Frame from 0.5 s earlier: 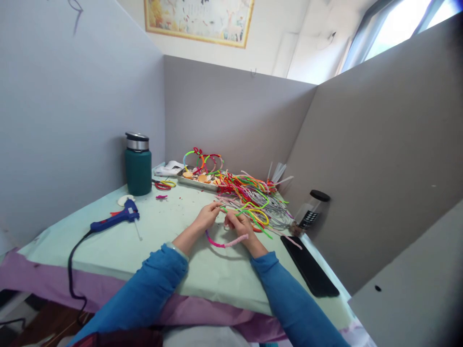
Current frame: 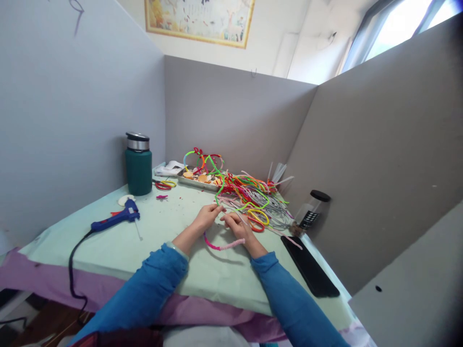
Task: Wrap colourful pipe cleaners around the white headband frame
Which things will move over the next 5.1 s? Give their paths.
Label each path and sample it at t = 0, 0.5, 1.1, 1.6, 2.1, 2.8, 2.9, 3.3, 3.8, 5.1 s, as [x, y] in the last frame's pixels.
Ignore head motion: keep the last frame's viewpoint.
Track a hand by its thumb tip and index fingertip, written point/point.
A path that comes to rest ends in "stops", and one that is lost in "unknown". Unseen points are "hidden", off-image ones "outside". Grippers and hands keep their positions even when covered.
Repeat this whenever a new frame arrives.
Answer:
headband wrapped in pink and purple pipe cleaners: [205, 238] [200, 246] [202, 247] [208, 236] [207, 233] [207, 237] [206, 237] [203, 239] [199, 247] [212, 232]
green pipe cleaner: [221, 189] [233, 206] [232, 214] [244, 216] [241, 221] [240, 209] [240, 207] [223, 194] [232, 210] [238, 204]
left hand: [225, 206]/[224, 213] [232, 217]/[227, 226] [233, 218]/[226, 227] [226, 208]/[225, 213] [223, 206]/[218, 211] [226, 209]/[227, 212] [225, 207]/[225, 213] [226, 208]/[224, 215] [233, 219]/[229, 227] [224, 205]/[225, 203]
right hand: [226, 216]/[222, 222] [229, 212]/[228, 213] [233, 208]/[235, 216] [234, 207]/[236, 216] [231, 212]/[231, 222] [229, 211]/[225, 225] [228, 214]/[222, 219] [228, 213]/[226, 218] [236, 207]/[232, 211] [232, 210]/[235, 216]

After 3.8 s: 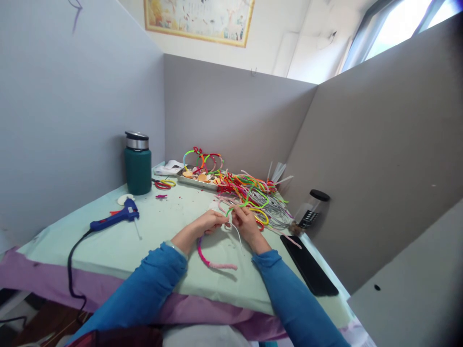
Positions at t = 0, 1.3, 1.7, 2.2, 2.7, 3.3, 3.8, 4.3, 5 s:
headband wrapped in pink and purple pipe cleaners: [199, 246] [212, 231] [209, 233] [208, 232] [208, 234] [207, 238] [203, 239] [198, 247] [206, 240]
green pipe cleaner: [231, 209] [238, 203] [234, 206] [235, 209] [234, 210] [237, 210] [232, 209] [237, 224] [231, 213]
left hand: [232, 218]/[229, 226] [224, 204]/[224, 202] [226, 206]/[223, 205] [222, 203]/[215, 208] [223, 207]/[225, 207] [222, 207]/[224, 212] [225, 206]/[224, 215] [232, 218]/[228, 228] [229, 212]/[227, 212]
right hand: [235, 206]/[232, 211] [232, 209]/[235, 216] [232, 209]/[237, 218] [230, 213]/[228, 214] [232, 212]/[225, 212] [231, 215]/[223, 210] [230, 211]/[228, 214] stops

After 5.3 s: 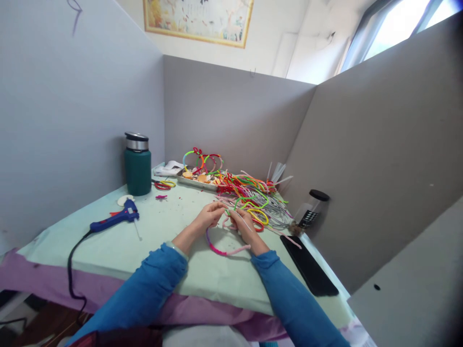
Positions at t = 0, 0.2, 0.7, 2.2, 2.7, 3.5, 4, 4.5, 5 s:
headband wrapped in pink and purple pipe cleaners: [208, 237] [208, 233] [208, 234] [199, 247] [198, 249] [210, 236] [208, 234] [208, 237] [205, 239]
green pipe cleaner: [231, 211] [233, 209] [237, 210] [237, 228] [236, 227] [230, 211] [237, 212] [236, 211] [233, 211]
left hand: [228, 209]/[226, 209] [224, 203]/[219, 208] [222, 205]/[222, 209] [232, 218]/[227, 228] [233, 220]/[229, 230] [224, 208]/[218, 210] [224, 207]/[219, 209] [227, 211]/[228, 212] [223, 207]/[222, 215]
right hand: [229, 211]/[233, 220] [229, 211]/[232, 220] [228, 213]/[228, 224] [228, 214]/[225, 209] [230, 212]/[229, 218] [231, 210]/[233, 216] [227, 215]/[227, 222] [230, 211]/[226, 223] [228, 215]/[226, 219]

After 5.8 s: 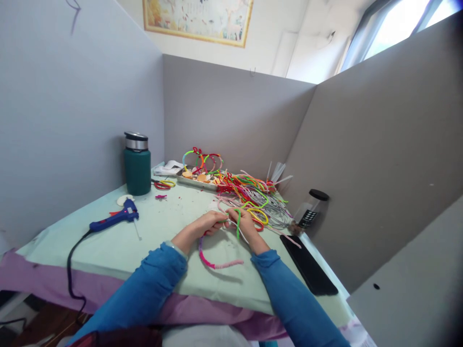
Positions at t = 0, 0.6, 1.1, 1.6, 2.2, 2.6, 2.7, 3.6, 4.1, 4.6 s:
headband wrapped in pink and purple pipe cleaners: [200, 247] [206, 239] [207, 235] [207, 236] [205, 238] [201, 242] [198, 244] [203, 243] [207, 236] [207, 238]
green pipe cleaner: [239, 220] [239, 211] [236, 210] [235, 209] [233, 209] [233, 217] [233, 221] [227, 215] [230, 213] [231, 210]
left hand: [229, 218]/[226, 225] [225, 210]/[221, 214] [224, 206]/[218, 210] [225, 211]/[228, 210] [224, 207]/[225, 213] [229, 215]/[226, 222] [230, 219]/[226, 226] [227, 212]/[223, 214] [224, 207]/[218, 210] [227, 213]/[230, 210]
right hand: [230, 210]/[227, 214] [230, 211]/[230, 216] [227, 212]/[227, 221] [230, 210]/[227, 224] [229, 210]/[231, 212] [228, 213]/[225, 209] [227, 216]/[224, 212] [232, 209]/[233, 215] [228, 213]/[228, 220] [230, 211]/[227, 226]

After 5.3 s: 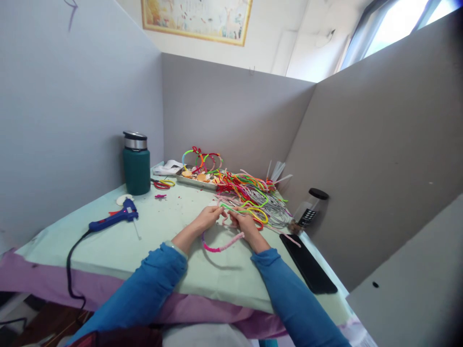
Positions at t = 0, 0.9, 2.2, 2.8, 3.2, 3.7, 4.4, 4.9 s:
green pipe cleaner: [230, 207] hidden [227, 209] [231, 210] [229, 209] [233, 225] [227, 213] [230, 210]
left hand: [225, 207]/[226, 217] [231, 216]/[224, 226] [225, 208]/[228, 206] [224, 209]/[227, 213] [224, 209]/[226, 216] [228, 218]/[224, 225] [227, 212]/[226, 220] [225, 205]/[221, 209]

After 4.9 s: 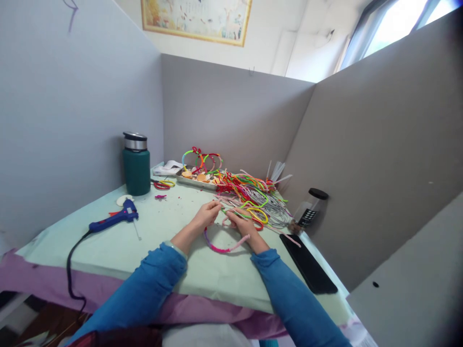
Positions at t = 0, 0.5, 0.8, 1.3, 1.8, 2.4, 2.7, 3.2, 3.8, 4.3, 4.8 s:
headband wrapped in pink and purple pipe cleaners: [206, 236] [207, 236] [206, 238] [203, 238] [199, 244] [200, 244] [205, 239] stops
green pipe cleaner: [230, 210] [229, 210] [229, 209] [231, 210] [231, 221] [236, 209] [233, 210] [227, 209] [230, 211] [230, 210] [226, 202]
left hand: [225, 205]/[221, 209] [223, 207]/[227, 209] [224, 210]/[229, 208] [225, 208]/[227, 214] [227, 213]/[225, 222] [230, 213]/[227, 223] [227, 212]/[224, 215] [225, 208]/[222, 211] [224, 209]/[224, 211] [222, 211]/[228, 210] [224, 209]/[223, 214]

